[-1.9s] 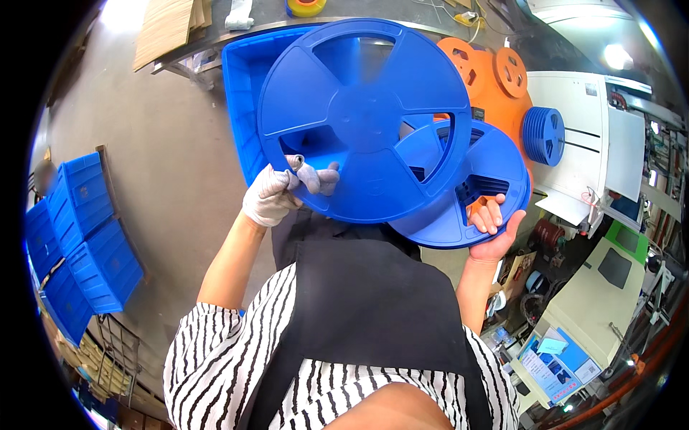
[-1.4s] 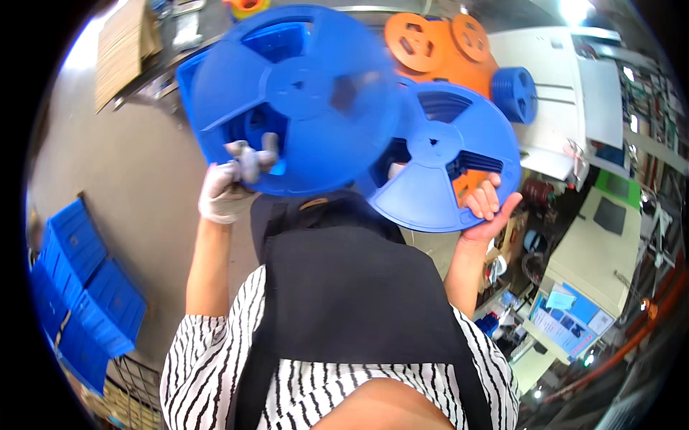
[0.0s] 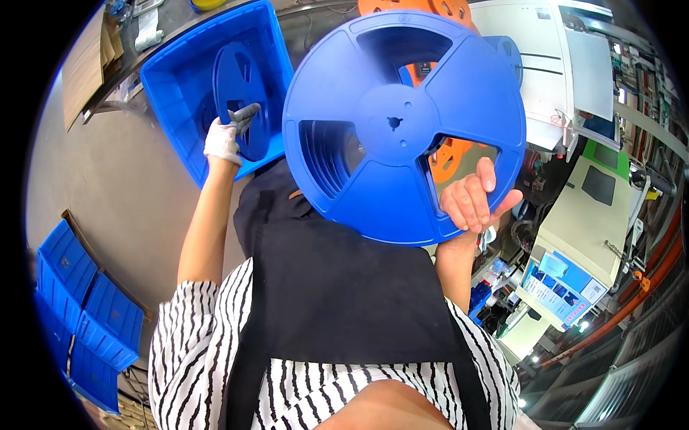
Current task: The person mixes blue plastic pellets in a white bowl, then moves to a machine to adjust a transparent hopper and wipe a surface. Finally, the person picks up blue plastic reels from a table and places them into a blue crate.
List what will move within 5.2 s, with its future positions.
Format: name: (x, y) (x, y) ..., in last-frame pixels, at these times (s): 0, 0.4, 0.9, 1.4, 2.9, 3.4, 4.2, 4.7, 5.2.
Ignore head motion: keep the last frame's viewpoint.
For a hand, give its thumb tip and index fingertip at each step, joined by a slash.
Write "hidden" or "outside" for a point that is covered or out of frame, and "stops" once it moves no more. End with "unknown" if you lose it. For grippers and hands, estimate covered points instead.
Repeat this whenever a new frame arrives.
stack of blue plastic reels: (398, 127) (392, 136) (385, 127) (394, 124) (389, 135) (397, 120) (424, 114) (399, 135) (386, 126)
blue plastic reel: hidden hidden hidden hidden hidden hidden (375, 109) (269, 111) (241, 120)
left hand: (237, 116)/(253, 109) (229, 105)/(217, 111) (301, 110)/(294, 86) (300, 159)/(289, 141) (216, 164)/(225, 150) (234, 124)/(219, 121) (296, 141)/(298, 120) (251, 172)/(255, 168) (237, 141)/(241, 138)
right hand: (520, 193)/(493, 188) (511, 192)/(482, 187) (505, 180)/(474, 174) (509, 173)/(482, 168) (439, 136)/(421, 129) (461, 153)/(448, 134) (493, 142)/(455, 114) (458, 131)/(430, 120) (443, 130)/(420, 121)

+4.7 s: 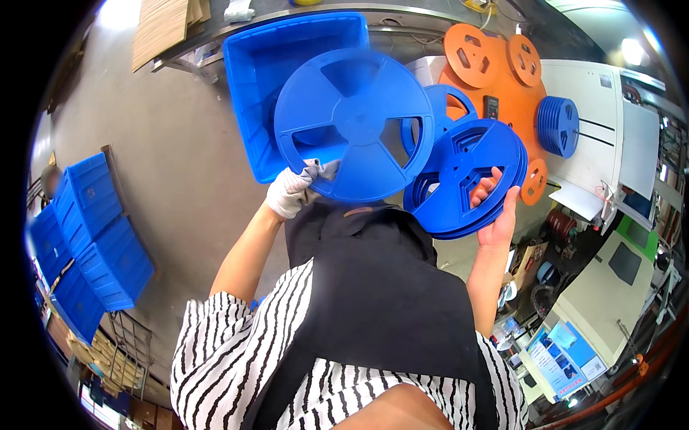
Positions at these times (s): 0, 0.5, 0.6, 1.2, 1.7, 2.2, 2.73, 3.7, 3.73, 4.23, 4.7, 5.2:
stack of blue plastic reels: (465, 177) (456, 166) (456, 166) (460, 146) hidden hidden hidden hidden hidden hidden hidden hidden
blue plastic reel: (356, 121) (316, 121) (321, 117) (325, 113) hidden hidden hidden hidden hidden hidden hidden hidden
blue plastic reel: hidden hidden hidden hidden (408, 110) (372, 116) (323, 116) hidden hidden hidden hidden hidden
blue plastic reel: hidden hidden hidden hidden (494, 180) (477, 167) (479, 150) (374, 122) (367, 119) (298, 121) (319, 115) (323, 123)
batch of blue plastic reels: (307, 124) (307, 124) (307, 124) (307, 124) (307, 124) (307, 124) (307, 124) (307, 124) (307, 124) (307, 124) (307, 124) (282, 74)
left hand: (321, 173)/(325, 170) (307, 138)/(310, 137) (313, 139)/(310, 139) (384, 164)/(386, 156) (350, 159)/(350, 159) (318, 161)/(324, 159) (308, 148)/(300, 140) (299, 157)/(335, 147) (296, 156)/(328, 147) (272, 158)/(285, 152) (310, 130)/(306, 133) (267, 103)/(259, 102)
right hand: (518, 187)/(495, 171) (505, 183)/(486, 169) (509, 187)/(490, 171) (536, 202)/(519, 174) (533, 188)/(506, 169) (519, 194)/(510, 189) (538, 205)/(523, 191) (548, 152)/(510, 117) (541, 149)/(505, 119) (417, 111)/(402, 111) (337, 130)/(338, 132) (340, 107)/(351, 116)

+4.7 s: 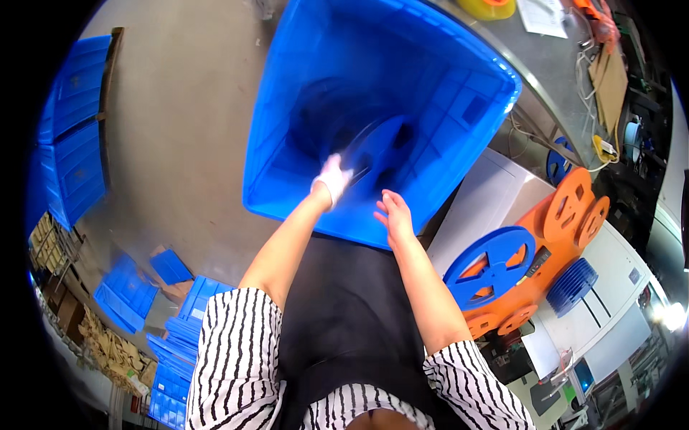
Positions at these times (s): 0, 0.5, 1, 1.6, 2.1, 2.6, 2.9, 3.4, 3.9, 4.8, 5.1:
batch of blue plastic reels: (339, 129) (359, 123) (361, 133) (417, 150) (415, 156) (402, 156) (393, 147) (393, 154) stops
broken blue plastic reel: (490, 269) (490, 269) (490, 269) (490, 269) (490, 269) (490, 269) (490, 269) (490, 269) (487, 272) (357, 393) outside
small grey cloth: hidden hidden hidden hidden hidden hidden hidden hidden hidden (318, 392) outside
left hand: (352, 167)/(344, 162) (320, 83)/(312, 74) (305, 80)/(320, 81) (398, 168)/(383, 161) (386, 162)/(365, 165) (381, 175)/(388, 175) (382, 183)/(372, 178) (367, 193)/(365, 195) (316, 211)/(318, 228) (336, 388)/(338, 379) outside
right hand: (385, 194)/(383, 190) (401, 148)/(403, 161) (407, 155)/(390, 155) (411, 195)/(438, 182) (404, 206)/(428, 187) (393, 185)/(409, 159) (385, 165)/(393, 141) (383, 202)/(397, 174) (427, 281)/(454, 273) (352, 408)/(347, 401) outside

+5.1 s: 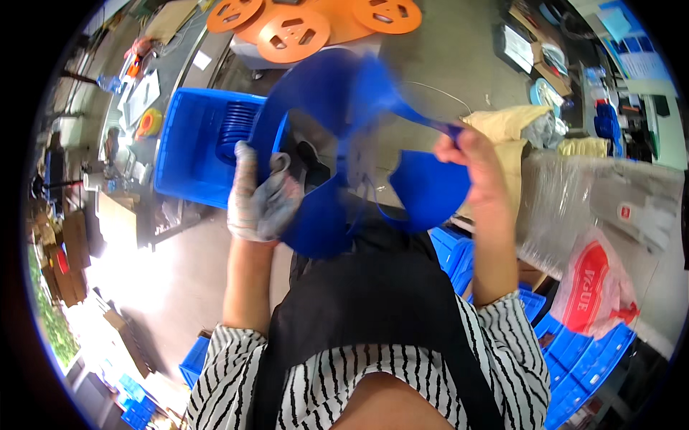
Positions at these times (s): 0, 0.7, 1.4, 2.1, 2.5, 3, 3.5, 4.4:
broken blue plastic reel: (353, 156) (413, 154) (540, 182) (527, 181) (515, 176) (523, 173) (511, 183) hidden
small grey cloth: (280, 202) (388, 209) (438, 164) (376, 175) (375, 188) (418, 169) (377, 212) hidden
left hand: (234, 151)/(270, 152) (395, 209)/(392, 197) (447, 165)/(433, 160) (382, 168)/(377, 171) (382, 178)/(372, 183) (424, 168)/(414, 166) (381, 202)/(376, 205) (314, 288)/(316, 279)
right hand: (473, 130)/(456, 150) (421, 161)/(409, 165) (526, 199)/(520, 204) (522, 180)/(517, 186) (509, 183)/(505, 190) (510, 187)/(510, 189) (494, 189)/(491, 196) (333, 226)/(330, 214)

